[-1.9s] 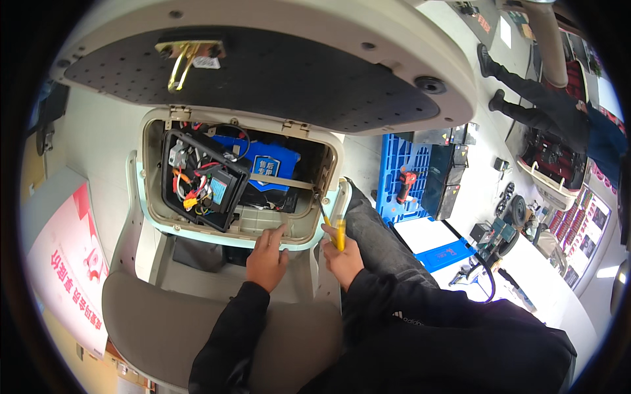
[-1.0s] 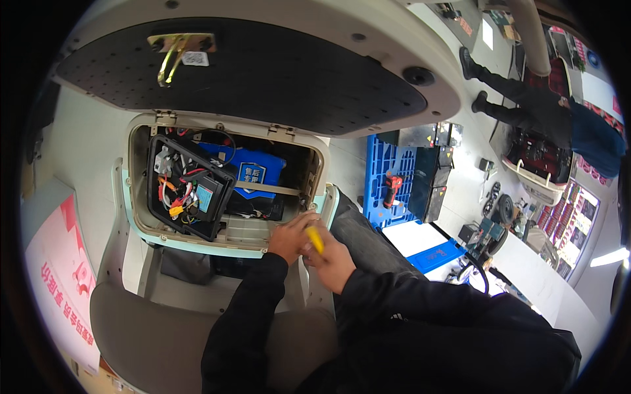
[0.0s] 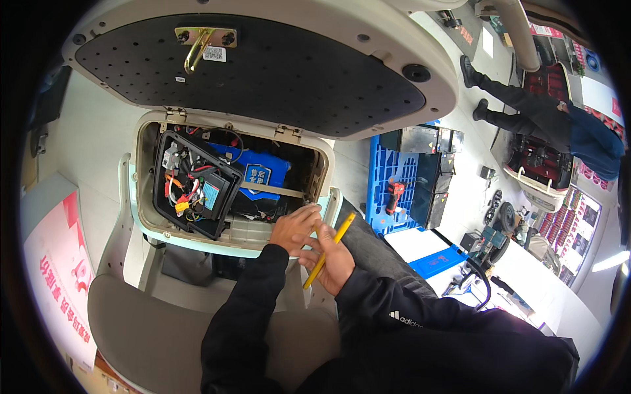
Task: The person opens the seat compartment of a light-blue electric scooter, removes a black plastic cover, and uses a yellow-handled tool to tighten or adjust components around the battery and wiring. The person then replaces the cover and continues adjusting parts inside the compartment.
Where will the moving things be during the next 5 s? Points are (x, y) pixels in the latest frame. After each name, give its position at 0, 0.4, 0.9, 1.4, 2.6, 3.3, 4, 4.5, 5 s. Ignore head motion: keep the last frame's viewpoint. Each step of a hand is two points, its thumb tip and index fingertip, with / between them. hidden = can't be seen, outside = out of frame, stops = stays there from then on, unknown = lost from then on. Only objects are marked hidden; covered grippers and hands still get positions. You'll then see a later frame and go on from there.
yellow T-handle socket wrench: (325, 246) (326, 244) (324, 213) (323, 238) (304, 223) (321, 231) (315, 234) (318, 244) (321, 243)
left hand: (314, 230)/(315, 218) (312, 225)/(315, 217) (251, 231)/(241, 220) (312, 264)/(309, 250) (301, 243)/(292, 215) (308, 244)/(309, 225) (310, 244)/(311, 240) (259, 205)/(240, 209) (258, 206)/(259, 213)
right hand: (319, 228)/(312, 226) (334, 264)/(318, 248) (326, 228)/(328, 226) (337, 253)/(351, 218) (307, 232)/(318, 226) (319, 248)/(332, 246) (327, 250)/(328, 241) stops

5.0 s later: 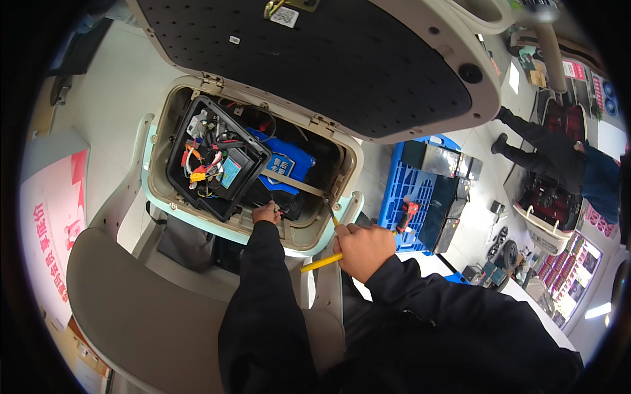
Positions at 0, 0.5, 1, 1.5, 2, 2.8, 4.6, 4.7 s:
yellow T-handle socket wrench: (338, 241) (337, 240) (320, 249) (331, 239) (335, 247) (342, 219) (336, 248) (339, 246)
left hand: (271, 200)/(271, 207) (268, 207)/(264, 210) (267, 206)/(269, 206) (324, 226)/(328, 209) (324, 218)/(328, 209) (327, 212)/(332, 206) (315, 241)/(330, 218) (310, 236)/(317, 208)
right hand: (341, 247)/(345, 241) (340, 247)/(343, 240) (327, 255)/(329, 234) (339, 236)/(327, 224) (354, 284)/(366, 241) (339, 236)/(336, 228) (343, 263)/(351, 262) (342, 261)/(350, 263)

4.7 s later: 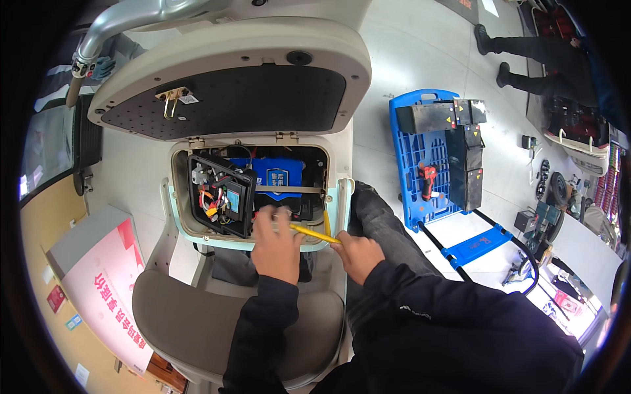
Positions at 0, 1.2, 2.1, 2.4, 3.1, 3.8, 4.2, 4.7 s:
left hand: (294, 230)/(289, 207) (321, 242)/(297, 258) (323, 236)/(325, 213) (322, 241)/(302, 215) (312, 243)/(285, 203) (335, 258)/(356, 240) (342, 267)/(347, 260) (319, 262)/(320, 253)
right hand: (334, 245)/(344, 245) (350, 241)/(341, 243) (345, 252)/(346, 246) (327, 262)/(328, 258) (352, 234)/(345, 233) (317, 275)/(319, 240) (377, 216)/(377, 204) (317, 217)/(332, 211)

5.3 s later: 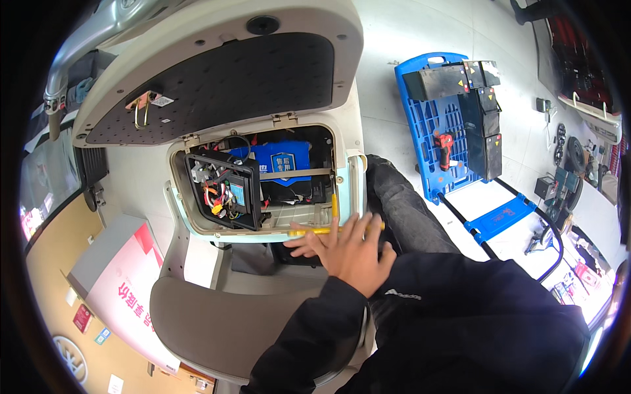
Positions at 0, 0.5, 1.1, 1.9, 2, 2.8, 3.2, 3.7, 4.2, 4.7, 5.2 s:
yellow T-handle socket wrench: (335, 222) (329, 205) (332, 212) (334, 227) (337, 230) (318, 222) (339, 223) (339, 222) (333, 227) (326, 203) (341, 211)
left hand: (384, 246)/(375, 215) (363, 248)/(347, 234) (321, 253)/(337, 231) (383, 239)/(375, 219) (374, 244)/(369, 235) (348, 242)/(350, 233) (354, 256)/(360, 252) (326, 218)/(326, 176) (376, 234)/(377, 206) (362, 227)/(384, 202) (363, 258)/(382, 250)
right hand: (308, 239)/(297, 229) (298, 216)/(291, 199) (385, 255)/(378, 254) (328, 251)/(323, 248) (335, 254)/(330, 249) (380, 270)/(369, 267) (339, 210)/(341, 203) (365, 220)/(363, 223) (320, 235)/(311, 237) (355, 210)/(343, 212) (355, 221)/(331, 214)

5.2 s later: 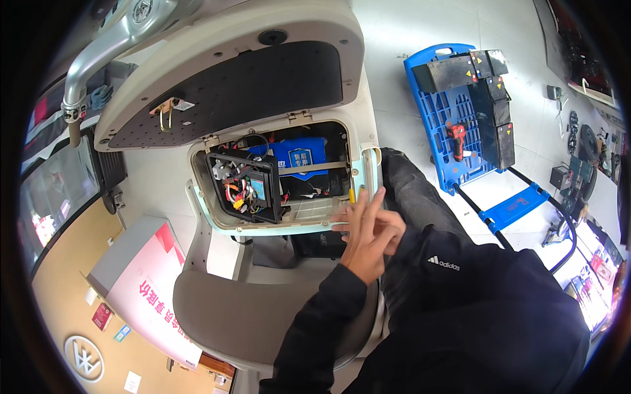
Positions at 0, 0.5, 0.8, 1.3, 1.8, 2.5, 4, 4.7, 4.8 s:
yellow T-handle socket wrench: (353, 202) (325, 255) (337, 238) (142, 219) (173, 207) (182, 208) (183, 226) (184, 231) (183, 232)
left hand: (376, 246)/(393, 238) (185, 272)/(182, 262) (195, 270)/(188, 254) (168, 275)/(166, 273) (169, 286)/(175, 289) (172, 283)/(176, 287) (176, 223)/(185, 230) (172, 226)/(188, 240) (181, 229)/(185, 230)
right hand: (367, 211)/(344, 205) (313, 284)/(327, 286) (338, 253)/(340, 239) (143, 231)/(153, 212) (175, 211)/(178, 199) (186, 207)/(186, 200) (187, 223)/(188, 218) (197, 224)/(192, 219) (196, 223)/(191, 218)

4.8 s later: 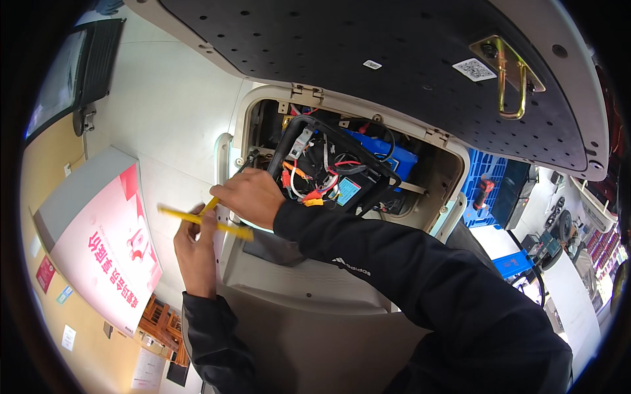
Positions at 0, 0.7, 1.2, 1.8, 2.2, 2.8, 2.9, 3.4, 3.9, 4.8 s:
yellow T-handle socket wrench: (206, 217) (202, 211) (205, 216) (198, 202) (193, 219) (206, 211) (202, 220) (211, 212) (212, 212) (211, 205)
left hand: (212, 215)/(211, 215) (198, 209)/(201, 214) (184, 228)/(189, 246) (159, 217)/(158, 220) (206, 224)/(195, 208) (199, 206)/(205, 223) (206, 223)/(190, 206) (195, 209)/(215, 251) (187, 228)/(205, 185) (185, 233)/(196, 191)
right hand: (227, 204)/(220, 195) (226, 194)/(226, 191) (230, 200)/(221, 194) (233, 184)/(222, 179) (230, 192)/(220, 187) (232, 189)/(230, 186) (231, 192)/(229, 189) (237, 187)/(234, 185) (234, 190)/(229, 183) (235, 187)/(233, 180)

